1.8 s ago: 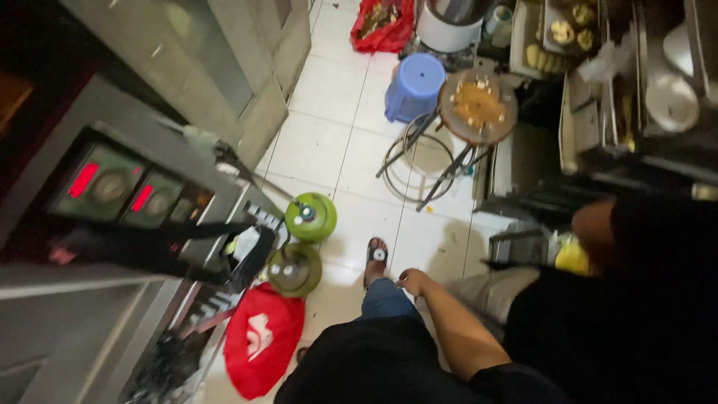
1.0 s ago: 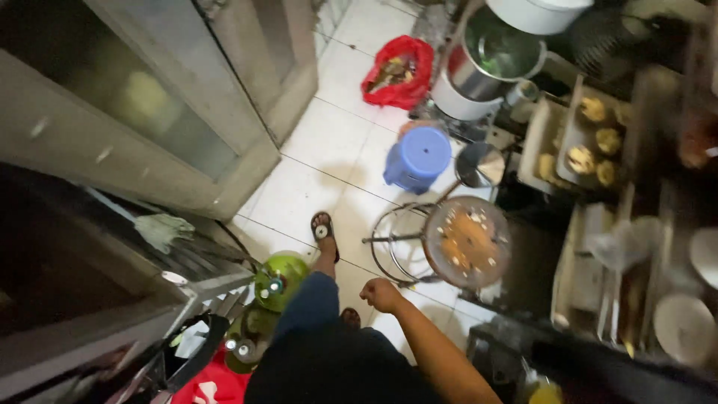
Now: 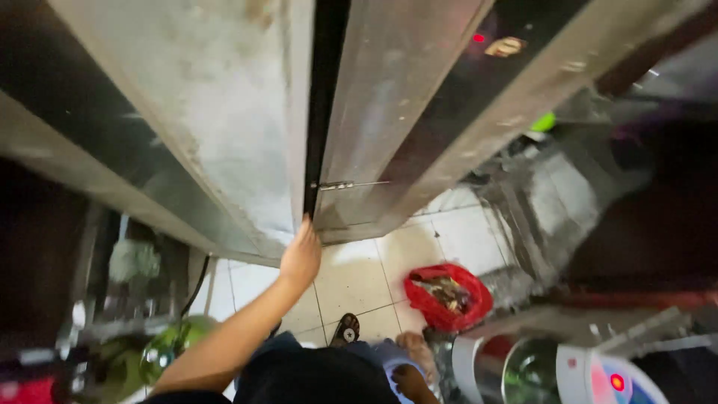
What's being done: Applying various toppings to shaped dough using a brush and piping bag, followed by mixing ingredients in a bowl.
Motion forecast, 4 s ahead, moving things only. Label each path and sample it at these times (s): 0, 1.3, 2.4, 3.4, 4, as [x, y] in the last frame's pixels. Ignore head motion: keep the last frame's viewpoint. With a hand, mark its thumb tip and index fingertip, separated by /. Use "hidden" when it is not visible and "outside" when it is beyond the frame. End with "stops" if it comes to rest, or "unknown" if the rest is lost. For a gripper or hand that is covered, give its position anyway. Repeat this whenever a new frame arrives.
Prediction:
metal baking tray of shaped dough: hidden [233, 164] [248, 217] [245, 265] [259, 314]
metal cabinet door with glass panel: [151, 146] [102, 341] stops
left hand: [315, 262]/[316, 238] [280, 260]/[278, 256] [289, 291]/[281, 299] [273, 364]/[288, 350] outside
right hand: [388, 362]/[390, 367] [429, 292]/[418, 280] [348, 244]/[346, 244] [314, 228]/[320, 222] [329, 270]/[324, 265]

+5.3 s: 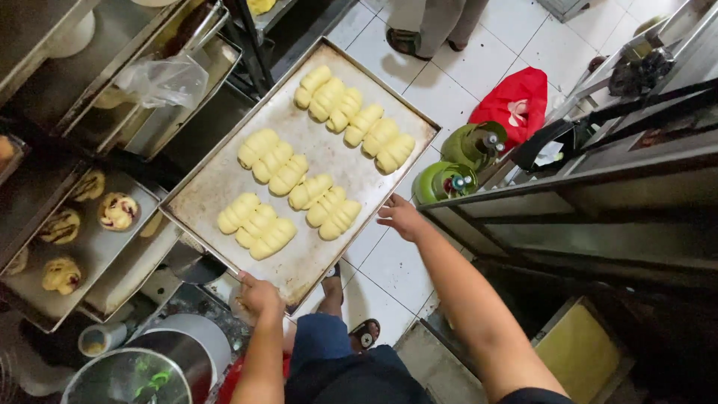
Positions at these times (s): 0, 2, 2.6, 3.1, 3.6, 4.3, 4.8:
piping bag with chocolate: [179, 47] hidden [171, 52] [164, 47] [310, 82] [335, 247] [305, 248]
left hand: [236, 274]/[248, 278] [265, 296]/[244, 314] [210, 69]/[209, 69] [203, 62]/[180, 57] [343, 90]/[322, 84] [318, 227]/[343, 217] [250, 254]/[282, 250]

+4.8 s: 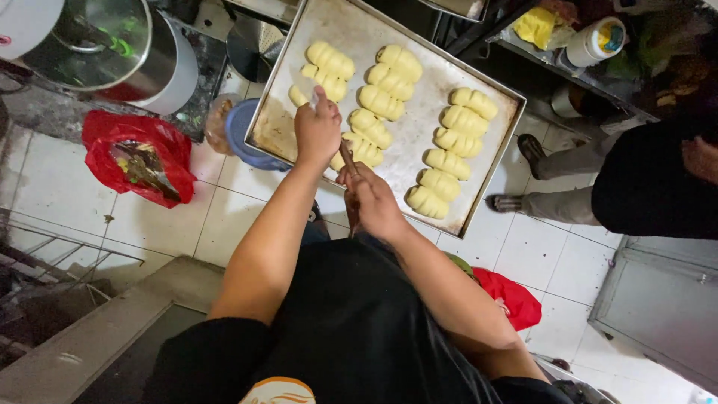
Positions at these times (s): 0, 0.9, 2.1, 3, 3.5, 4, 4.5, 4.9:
piping bag with chocolate: [337, 140] [439, 74] outside [352, 42] [360, 11] outside [323, 35] outside
used piping bag with yellow cream residue: hidden [686, 264] [686, 264] [487, 102] [239, 138] [151, 197] [165, 184] [165, 184]
left hand: [309, 88]/[324, 119] [275, 300]/[274, 296] [232, 244]/[236, 246] [420, 28]/[424, 28] [156, 77]/[161, 85] [106, 195]/[109, 187] [163, 184]/[147, 194] [271, 237]/[270, 238]
right hand: [360, 176]/[347, 189] [421, 97]/[413, 98] outside/[314, 35] [329, 61]/[321, 84] [346, 40]/[340, 70] [296, 12]/[311, 53] [323, 29]/[323, 66] [338, 18]/[340, 55]

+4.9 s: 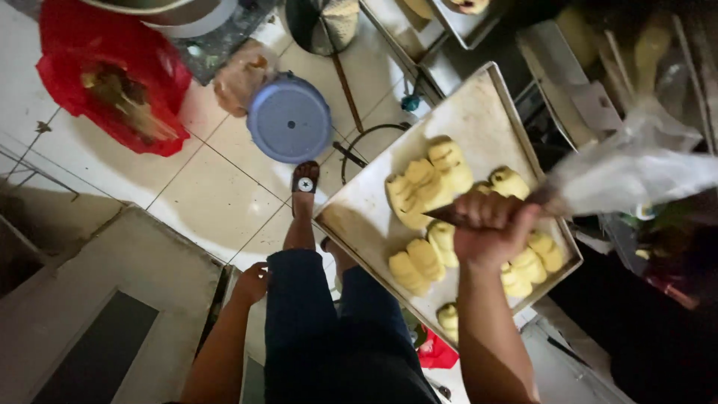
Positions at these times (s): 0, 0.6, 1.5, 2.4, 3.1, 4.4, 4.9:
piping bag with chocolate: [567, 191] [547, 184] [499, 202] [510, 156] [626, 236] [474, 259] [485, 274]
left hand: [270, 267]/[267, 261] [253, 276]/[248, 269] [270, 271]/[267, 263] [258, 273]/[255, 268] [264, 272]/[261, 266] [290, 289]/[279, 282] [283, 293]/[276, 285]
right hand: [533, 207]/[500, 229] [539, 202]/[504, 222] [473, 227]/[452, 249] [493, 185]/[460, 211] [592, 239]/[552, 226] [456, 276]/[471, 275] [452, 299]/[446, 282]

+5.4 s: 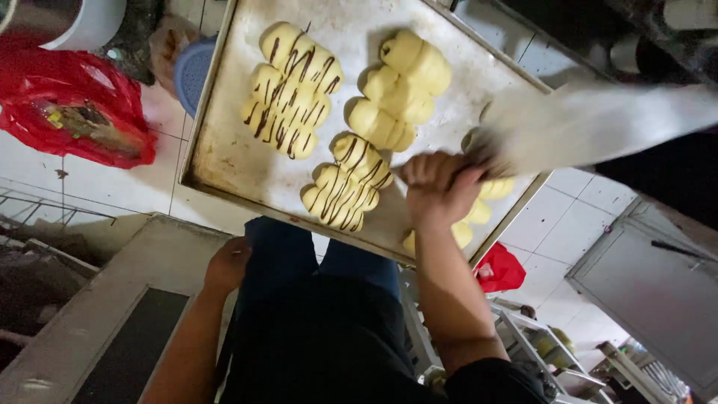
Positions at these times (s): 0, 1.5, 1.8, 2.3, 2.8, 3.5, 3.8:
piping bag with chocolate: [516, 140] [584, 35] [511, 105] [576, 139] [542, 127] [624, 134] [695, 144]
left hand: [247, 247]/[246, 241] [255, 249]/[250, 243] [267, 247]/[261, 241] [284, 265]/[278, 258] [293, 279]/[286, 270] [289, 280]/[281, 268] [288, 289]/[281, 279]
right hand: [473, 178]/[436, 190] [546, 81]/[506, 96] [457, 154]/[452, 157] [560, 186]/[518, 201] [543, 171]/[496, 176] [618, 172]/[573, 178] [674, 164]/[623, 178]

